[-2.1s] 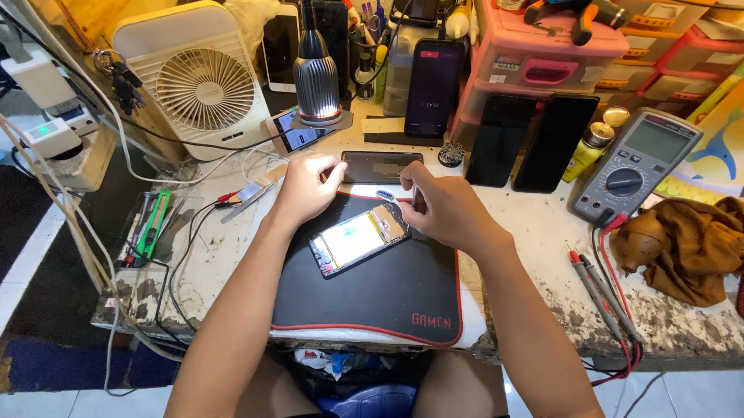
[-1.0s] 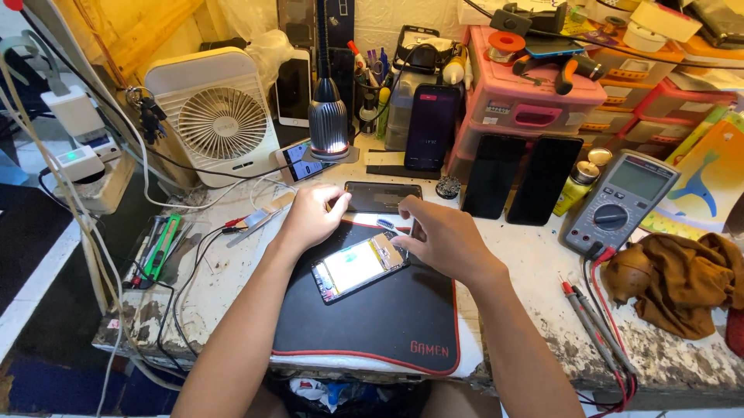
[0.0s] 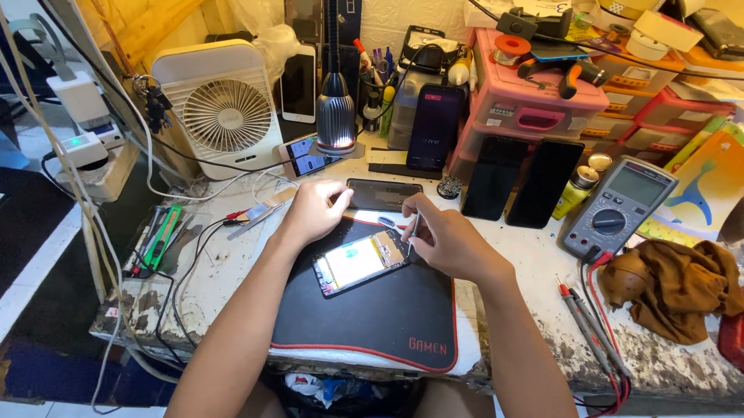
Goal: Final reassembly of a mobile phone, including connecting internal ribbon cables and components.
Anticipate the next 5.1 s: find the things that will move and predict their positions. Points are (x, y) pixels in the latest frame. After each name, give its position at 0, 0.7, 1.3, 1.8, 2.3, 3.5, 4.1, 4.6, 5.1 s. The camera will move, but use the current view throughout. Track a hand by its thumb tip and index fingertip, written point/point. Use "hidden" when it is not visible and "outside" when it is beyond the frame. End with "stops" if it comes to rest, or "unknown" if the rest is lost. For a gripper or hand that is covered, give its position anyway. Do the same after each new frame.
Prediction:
silver precision screwdriver: (414, 231) (412, 227) (416, 232) (420, 229) (425, 192) (403, 185) (393, 187) (386, 191) (397, 189)
left hand: (347, 191)/(350, 203) (346, 194)/(349, 206) (352, 199)/(356, 205) (360, 213)/(363, 218) (367, 223)/(366, 227) (351, 198)/(355, 202) (353, 200)/(353, 201) (355, 199)/(359, 197) (358, 194)/(364, 196)
right hand: (409, 245)/(402, 216) (397, 245)/(398, 215) (412, 245)/(410, 217) (414, 247)/(411, 214) (418, 196)/(431, 184) (403, 186)/(407, 182) (398, 190)/(404, 186) (389, 198)/(395, 190) (400, 193)/(408, 186)

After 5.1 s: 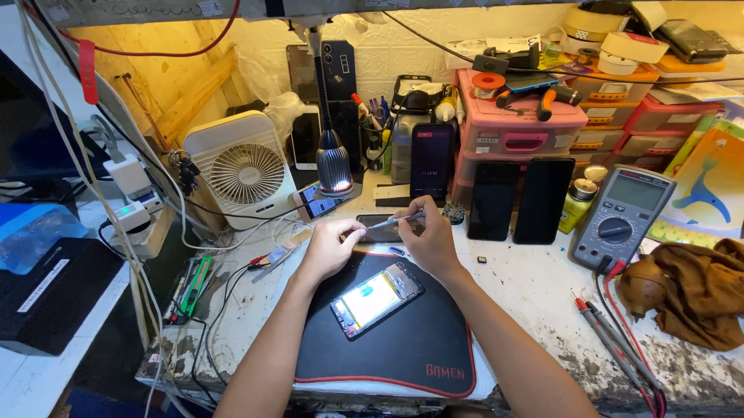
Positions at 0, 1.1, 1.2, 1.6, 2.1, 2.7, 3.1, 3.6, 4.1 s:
silver precision screwdriver: (395, 219) (400, 218) (400, 218) (400, 219) (401, 220) (403, 220) (403, 220) (402, 222) (401, 245)
left hand: (362, 228)/(368, 229) (362, 225)/(370, 219) (362, 225)/(369, 219) (367, 230)/(370, 220) (364, 228)/(371, 224) (365, 230)/(371, 226) (365, 229)/(371, 223) (376, 243)/(376, 222) (361, 230)/(365, 224)
right hand: (399, 223)/(405, 215) (407, 215)/(416, 212) (406, 216)/(415, 212) (406, 216)/(415, 212) (410, 217)/(419, 211) (408, 219)/(418, 210) (406, 218)/(416, 208) (399, 223)/(416, 207) (397, 260)/(394, 234)

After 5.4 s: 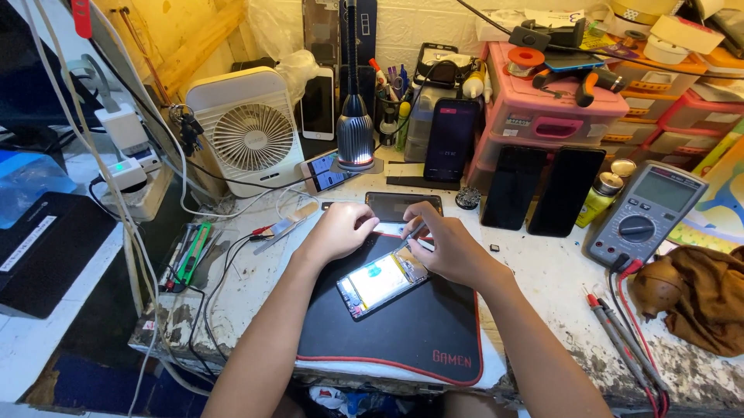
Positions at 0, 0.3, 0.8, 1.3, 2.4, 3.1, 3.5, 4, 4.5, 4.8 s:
silver precision screwdriver: (414, 232) (407, 232) (405, 225) (402, 222) (355, 204) (372, 210) (384, 202) (424, 194) (403, 231) (404, 231)
left hand: (374, 218)/(376, 220) (375, 220)/(376, 221) (373, 219)/(375, 222) (368, 218)/(371, 222) (379, 227)/(383, 227) (353, 209)/(359, 205) (366, 205)/(365, 203) (356, 187)/(368, 175) (344, 180)/(351, 180) (347, 182)/(353, 182)
right hand: (409, 248)/(404, 218) (398, 243)/(393, 219) (393, 238)/(394, 215) (389, 236)/(394, 216) (398, 240)/(397, 238) (401, 217)/(394, 203) (395, 211)/(394, 192) (419, 214)/(438, 168) (399, 245)/(394, 205) (401, 247)/(394, 207)

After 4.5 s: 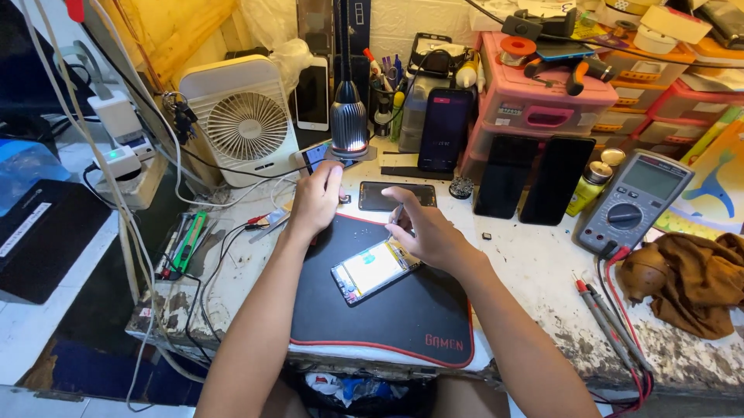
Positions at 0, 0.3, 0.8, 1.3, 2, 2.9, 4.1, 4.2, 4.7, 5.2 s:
small black motherboard cover: (343, 199) (343, 199) (343, 199) (326, 202) (335, 202) stops
left hand: (337, 169)/(345, 169) (340, 171)/(347, 172) (334, 195)/(334, 196) (332, 203)/(335, 196) stops

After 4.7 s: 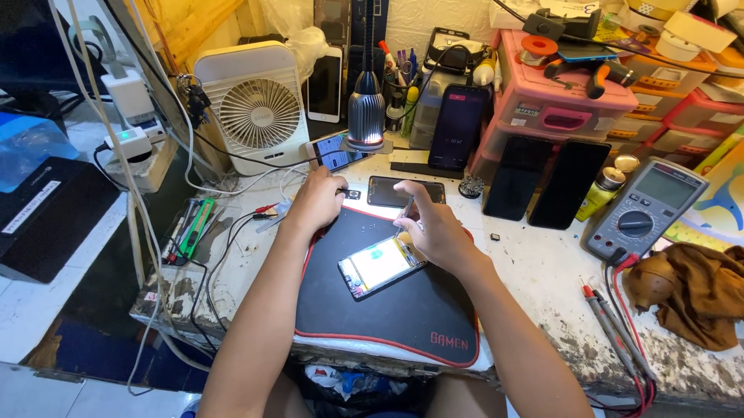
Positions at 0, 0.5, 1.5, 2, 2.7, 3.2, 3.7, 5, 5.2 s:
opened phone with exposed battery: (384, 265) (384, 265) (382, 262) (395, 261) (407, 256) stops
silver precision screwdriver: (408, 211) (408, 210) (411, 216) (426, 214) (436, 211) stops
small black motherboard cover: (350, 194) (351, 194) (349, 193) (352, 192) (366, 233) (368, 241) (367, 251) stops
left hand: (342, 195)/(345, 189) (342, 195)/(345, 188) (342, 195)/(344, 187) (346, 198)/(344, 195) (372, 236)/(372, 234) (375, 247)/(373, 238) (373, 248)/(378, 233) (378, 258)/(378, 227) (372, 258)/(372, 234)
right hand: (401, 227)/(397, 189) (399, 222)/(399, 191) (403, 230)/(399, 192) (421, 228)/(417, 191) (429, 223)/(428, 188) stops

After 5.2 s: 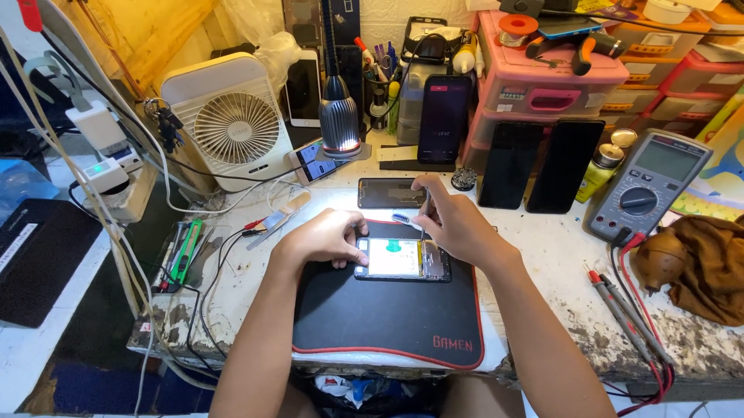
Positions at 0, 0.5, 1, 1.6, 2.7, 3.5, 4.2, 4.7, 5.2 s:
left hand: (365, 265)/(364, 239) (360, 276)/(360, 245) (358, 280)/(358, 242) (361, 274)/(361, 241) (371, 270)/(353, 261) (367, 258)/(358, 249) (370, 277)/(350, 257) (372, 273)/(355, 257) (370, 282)/(360, 245)

